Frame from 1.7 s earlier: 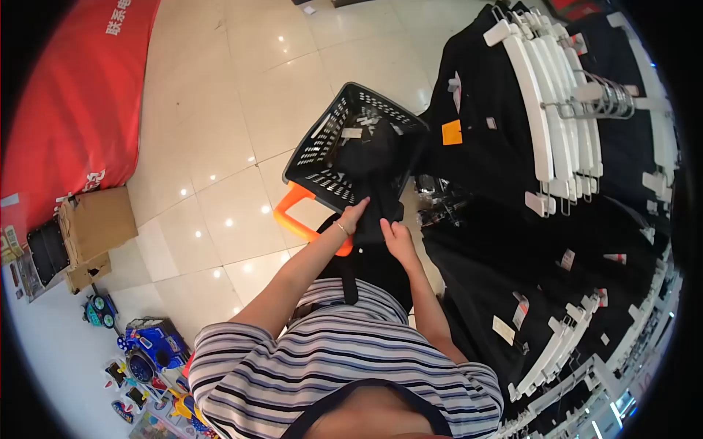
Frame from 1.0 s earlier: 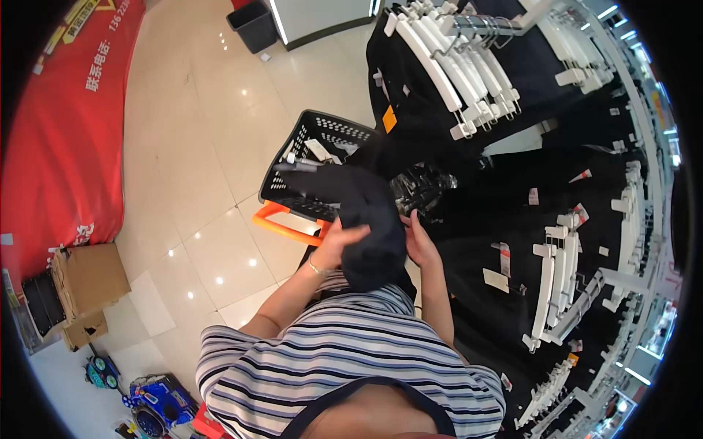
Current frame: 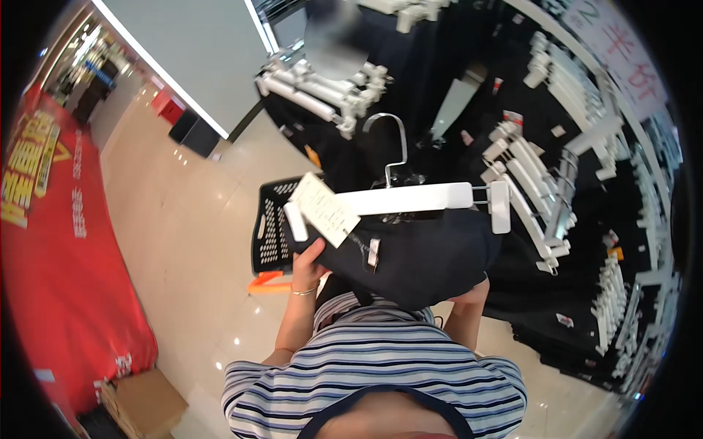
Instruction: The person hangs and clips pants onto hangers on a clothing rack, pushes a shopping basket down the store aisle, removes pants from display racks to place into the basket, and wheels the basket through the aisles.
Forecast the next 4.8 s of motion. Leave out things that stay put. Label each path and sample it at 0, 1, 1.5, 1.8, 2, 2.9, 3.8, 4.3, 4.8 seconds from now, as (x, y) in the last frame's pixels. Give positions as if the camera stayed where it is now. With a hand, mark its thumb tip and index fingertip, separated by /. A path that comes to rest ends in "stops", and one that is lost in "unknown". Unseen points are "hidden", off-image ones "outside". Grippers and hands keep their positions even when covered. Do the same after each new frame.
black pants on white clip hanger: (404, 250) (510, 278) (508, 253) (508, 251) (507, 246) (504, 224) (508, 235) (508, 238) (514, 263)
left hand: (321, 244)/(319, 216) (463, 233)/(449, 223) (469, 199)/(466, 192) (466, 190)/(465, 180) (466, 182)/(465, 177) (535, 270)/(548, 270) (553, 287)/(558, 280) (556, 291)/(558, 281) (525, 239)/(530, 239)
right hand: (447, 298)/(448, 256) (538, 298)/(543, 288) (538, 268)/(538, 264) (535, 267)/(537, 261) (537, 265)/(540, 261) (530, 277)/(534, 271) (532, 281)/(535, 279) (534, 289)/(538, 286) (515, 283)/(521, 277)

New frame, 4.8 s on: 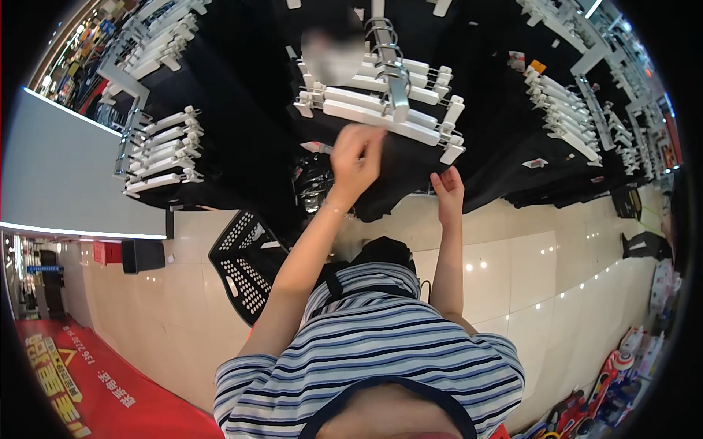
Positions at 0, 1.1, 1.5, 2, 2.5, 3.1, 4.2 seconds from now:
black pants on white clip hanger: (401, 162) (408, 152) (404, 151) (390, 148) stops
black pants on white clip hanger: hidden (270, 257) (270, 257) (270, 257) (266, 245) (261, 248) (303, 233)
left hand: (378, 135)/(382, 131) (314, 194)/(315, 194) (276, 250)/(277, 248) (244, 275)/(243, 272) (247, 270)/(247, 266) (248, 266)/(264, 261) (279, 276)/(264, 246)
right hand: (433, 175)/(437, 165) (416, 177)/(406, 176) (380, 217)/(379, 221) (266, 223)/(274, 232) (266, 224)/(268, 227) (240, 243)/(235, 245) (269, 175)/(250, 182)

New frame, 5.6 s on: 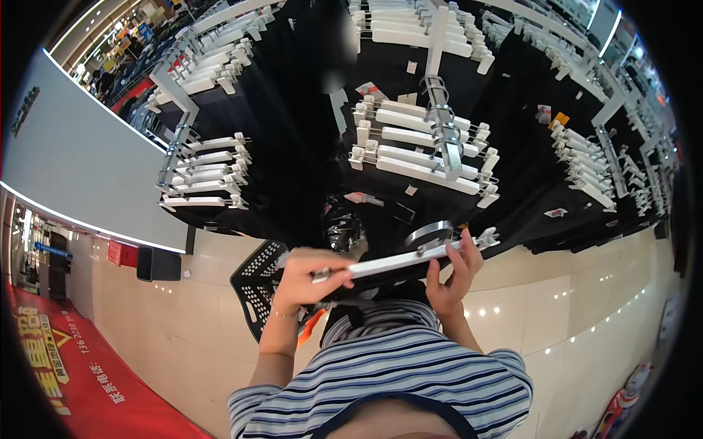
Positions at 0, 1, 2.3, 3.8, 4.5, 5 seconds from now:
black pants on white clip hanger: (390, 280) (426, 214) (418, 218) (414, 201) stops
black pants on white clip hanger: (281, 297) (281, 297) (281, 297) (260, 290) (256, 304) (391, 289)
left hand: (349, 271)/(354, 263) (357, 209)/(354, 175) (337, 275)/(338, 275) (277, 296)/(273, 298) (197, 373)/(194, 361) (287, 266)/(309, 222)
right hand: (433, 260)/(452, 244) (465, 220)/(505, 206) (431, 244)/(433, 245) (419, 247)/(417, 247) (357, 277)/(353, 244) (483, 257)/(475, 248)

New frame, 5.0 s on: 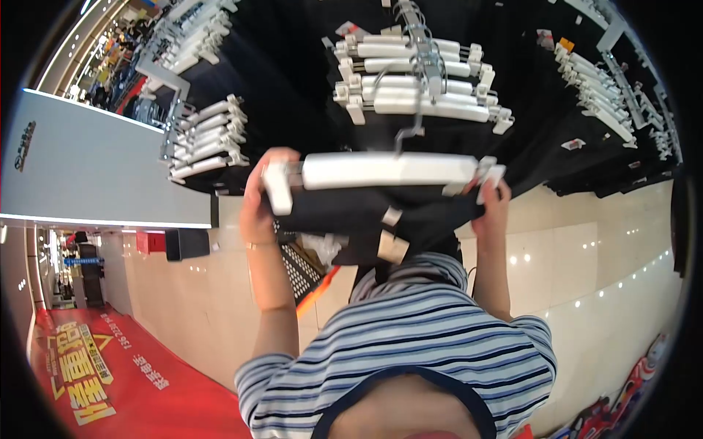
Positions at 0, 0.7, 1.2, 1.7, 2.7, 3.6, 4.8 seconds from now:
black pants on white clip hanger: (417, 130) (417, 130) (417, 130) (417, 130) (417, 130) (409, 139) (436, 134)
black pants on white clip hanger: (379, 214) (503, 173) (567, 219) (437, 152) (423, 152) (409, 127) (389, 119)
left hand: (258, 195)/(286, 154) (418, 137)/(403, 85) (528, 161)/(529, 127) (365, 156)/(359, 137) (352, 153)/(346, 133) (358, 136)/(370, 142) (389, 105)/(374, 86)
right hand: (487, 179)/(478, 170) (637, 212)/(634, 191) (657, 278)/(663, 264) (514, 160)/(516, 149) (498, 168)/(495, 157) (455, 109)/(461, 91) (423, 104)/(431, 78)

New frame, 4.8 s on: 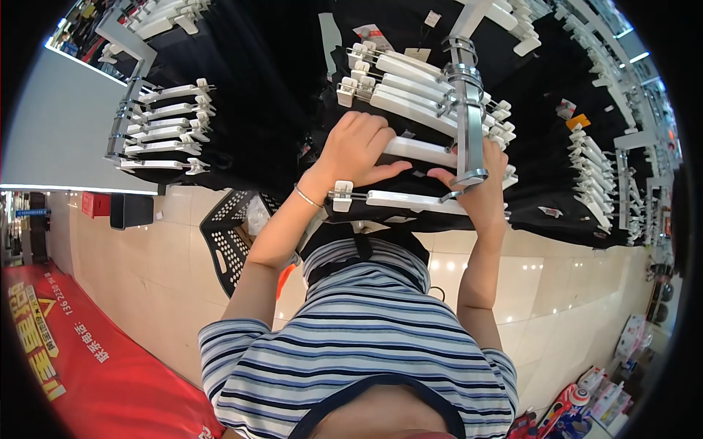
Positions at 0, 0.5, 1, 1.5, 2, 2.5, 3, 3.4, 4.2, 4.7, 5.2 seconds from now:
black pants on white clip hanger: (415, 119) (415, 119) (416, 118) (413, 155) (425, 128) (427, 137) (511, 202) (518, 278) (431, 267) (404, 212) (406, 226)
black pants on white clip hanger: (417, 160) (418, 170) (420, 168) (422, 178) (424, 162) (420, 170) (420, 167) (438, 165) (433, 137) (416, 138) (416, 138)
black pants on white clip hanger: (406, 212) (406, 212) (406, 212) (406, 212) (406, 212) (406, 212) (406, 212) (446, 203) (424, 167) (407, 158) (407, 158)
left hand: (400, 161)/(392, 136) (407, 171)/(389, 149) (404, 170)/(388, 145) (399, 171)/(387, 161) (397, 154)/(392, 142) (387, 163)/(371, 155) (380, 157)/(368, 151) (414, 199)/(408, 163) (411, 154)/(396, 124) (348, 213)/(347, 206) (346, 223)/(344, 218)
right hand: (439, 173)/(460, 147) (433, 183)/(467, 146) (430, 181)/(465, 137) (467, 174)/(470, 163) (485, 148)/(485, 142) (482, 138)/(481, 136) (561, 223)/(558, 220) (564, 326)/(564, 325) (506, 268)/(513, 263) (463, 200)/(465, 194) (441, 234)/(476, 182)

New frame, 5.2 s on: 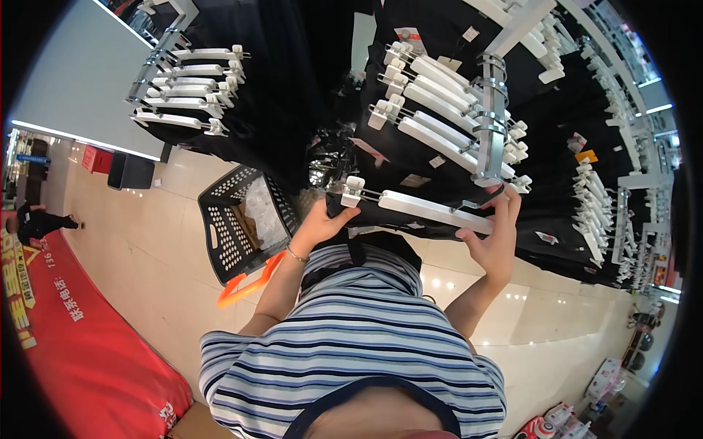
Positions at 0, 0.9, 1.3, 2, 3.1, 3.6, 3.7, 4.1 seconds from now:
black pants on white clip hanger: (415, 222) (411, 215) (416, 207) (411, 211) (433, 214) stops
black pants on white clip hanger: (426, 157) (426, 157) (428, 167) (423, 185) stops
black pants on white clip hanger: (442, 108) (442, 108) (442, 108) (442, 108) (442, 108) (422, 123) (423, 121) (430, 116)
left hand: (358, 209)/(355, 205) (362, 214)/(362, 202) (367, 202)/(345, 158) (368, 202)/(355, 177) (344, 163)/(358, 171) (345, 166)/(358, 174) (346, 163)/(358, 172) (337, 167)/(356, 157)
right hand: (451, 232)/(490, 188) (442, 215)/(486, 161) (439, 216)/(473, 173) (443, 214)/(479, 171) (434, 146)/(441, 136) (438, 125)/(459, 159) (438, 125)/(459, 159) (457, 139)/(463, 142)

